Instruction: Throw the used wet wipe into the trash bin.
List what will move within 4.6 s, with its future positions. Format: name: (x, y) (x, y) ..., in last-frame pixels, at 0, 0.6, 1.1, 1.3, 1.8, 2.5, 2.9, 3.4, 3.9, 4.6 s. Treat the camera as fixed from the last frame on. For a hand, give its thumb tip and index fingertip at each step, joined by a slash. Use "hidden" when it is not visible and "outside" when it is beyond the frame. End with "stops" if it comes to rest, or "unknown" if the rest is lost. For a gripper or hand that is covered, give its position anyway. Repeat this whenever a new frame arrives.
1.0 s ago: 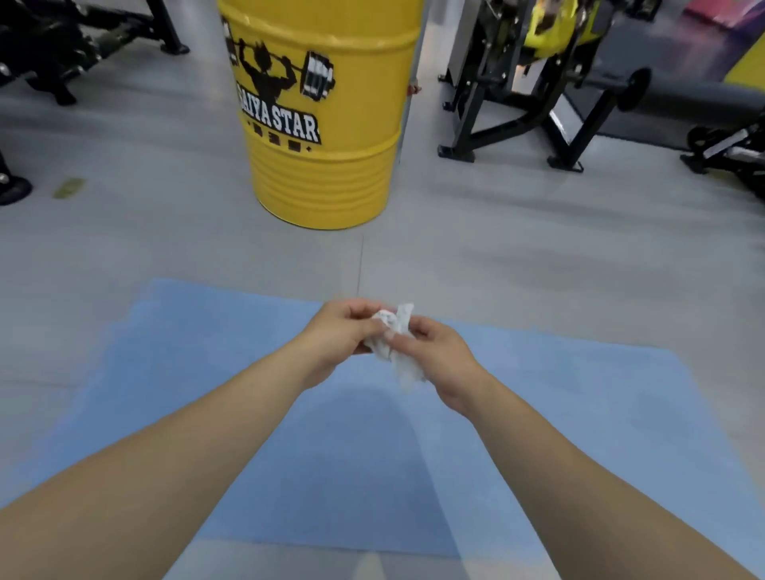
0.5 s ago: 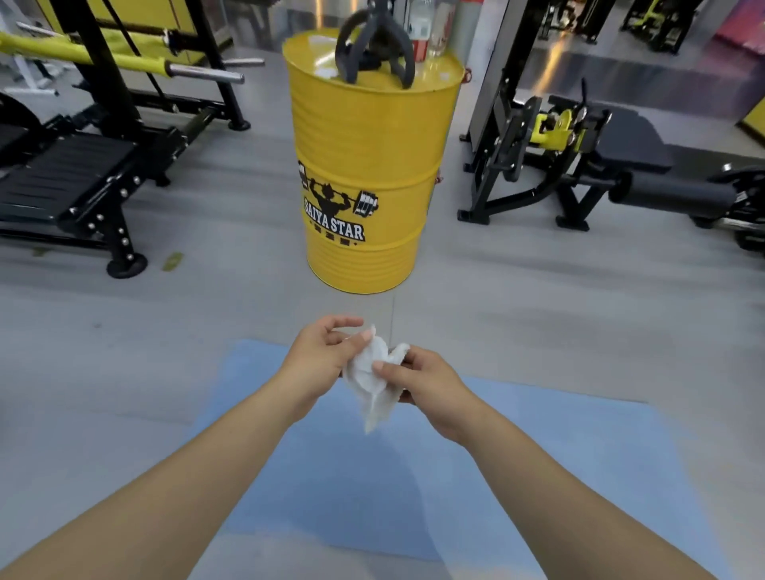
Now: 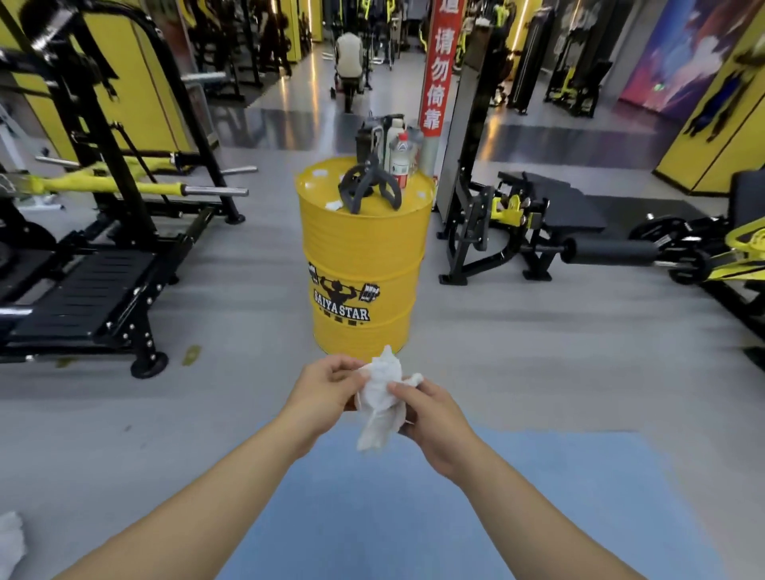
crumpled white wet wipe: (382, 397) (427, 370) (461, 383) (466, 379) (459, 362) (441, 379) (363, 411) (9, 493) outside outside
left hand: (366, 373)/(367, 373) (391, 348)/(409, 341) (446, 379)/(437, 398) (454, 368)/(442, 373) (439, 355)/(449, 349) (442, 382)/(438, 383) (346, 422)/(346, 411) outside outside outside
right hand: (390, 388)/(380, 392) (452, 343)/(440, 336) (469, 376)/(475, 380) (474, 371)/(487, 378) (468, 349)/(457, 358) (458, 366)/(453, 365) (361, 405)/(361, 404) (5, 483)/(21, 480) outside outside

